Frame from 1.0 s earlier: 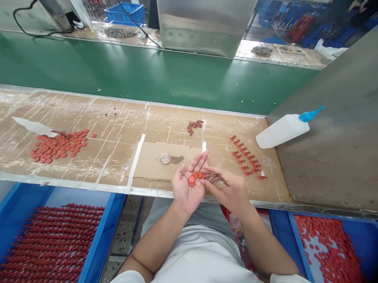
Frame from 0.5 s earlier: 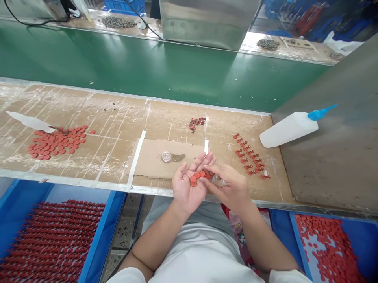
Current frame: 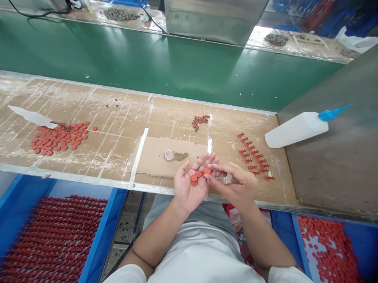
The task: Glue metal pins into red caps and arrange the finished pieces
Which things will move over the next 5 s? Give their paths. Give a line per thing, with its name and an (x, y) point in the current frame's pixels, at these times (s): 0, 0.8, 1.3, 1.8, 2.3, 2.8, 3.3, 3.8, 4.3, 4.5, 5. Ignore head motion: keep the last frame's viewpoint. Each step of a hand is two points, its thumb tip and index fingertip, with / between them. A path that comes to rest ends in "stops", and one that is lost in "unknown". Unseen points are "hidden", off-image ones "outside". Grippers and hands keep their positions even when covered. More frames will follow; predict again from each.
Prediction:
red cap: (207, 172) (142, 120) (92, 129) (97, 131) stops
small bunch of red caps: (196, 178) (170, 197) (136, 198) (123, 195) (158, 182) (180, 182) (178, 176) (167, 178) (162, 179) (160, 178) (156, 178)
small metal pin: hidden hidden hidden hidden hidden hidden hidden (195, 128) (190, 136) (181, 140) (167, 151)
left hand: (192, 161)/(207, 154) (166, 182)/(173, 179) (130, 186)/(135, 182) (110, 183)/(124, 166) (148, 168)/(163, 153) (178, 174)/(185, 172) (174, 178)/(177, 170) (164, 182)/(164, 174) (159, 182)/(159, 175) (158, 182)/(157, 175) (153, 181)/(154, 174)
right hand: (211, 178)/(213, 167) (142, 129)/(141, 118) (98, 136)/(98, 129) (89, 140)/(88, 135) (171, 185)/(167, 174) (187, 180)/(179, 160) (200, 129)/(202, 126) (195, 130)/(197, 128) (189, 139)/(191, 136) (181, 140)/(184, 136) (168, 154)/(169, 150)

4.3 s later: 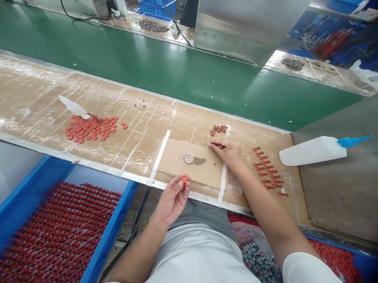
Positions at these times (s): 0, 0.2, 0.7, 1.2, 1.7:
small metal pin: (210, 143) (205, 146) (191, 154) (189, 155) (192, 153)
right hand: (210, 146)/(211, 143) (207, 146)/(207, 143) (192, 157)/(192, 153) (190, 157)/(191, 155) (195, 154)/(197, 149)

